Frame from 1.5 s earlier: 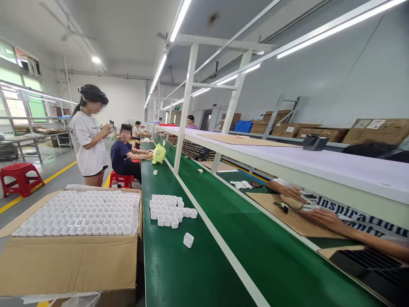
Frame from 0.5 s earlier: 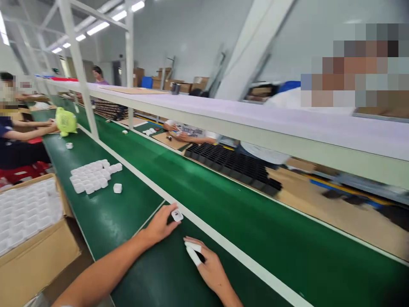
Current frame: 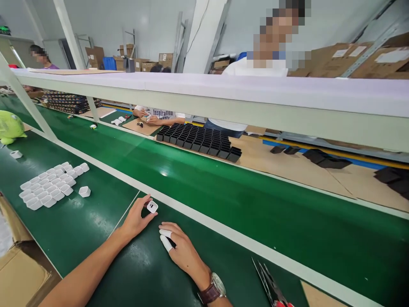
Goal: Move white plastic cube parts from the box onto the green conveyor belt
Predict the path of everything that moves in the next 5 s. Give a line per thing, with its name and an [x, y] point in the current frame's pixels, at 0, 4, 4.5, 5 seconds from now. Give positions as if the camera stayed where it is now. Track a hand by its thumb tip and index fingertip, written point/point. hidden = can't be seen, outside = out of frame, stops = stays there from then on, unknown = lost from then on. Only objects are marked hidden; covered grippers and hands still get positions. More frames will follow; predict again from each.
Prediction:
large bunch of white plastic cubes: [47, 194] [47, 194] [51, 193] [65, 199]
left hand: [153, 212]/[151, 196] [70, 189]/[59, 180] [71, 195]/[66, 182] [76, 198]/[76, 188]

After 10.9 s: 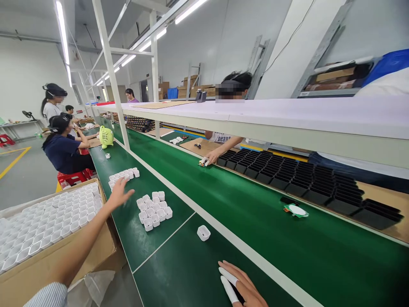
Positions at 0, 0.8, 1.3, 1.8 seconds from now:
small bunch of white plastic cubes: [133, 173] [143, 177] [149, 180] [155, 189]
right hand: [233, 286]/[217, 267] [235, 278]/[221, 264] [235, 282]/[219, 269] [230, 279]/[217, 266]

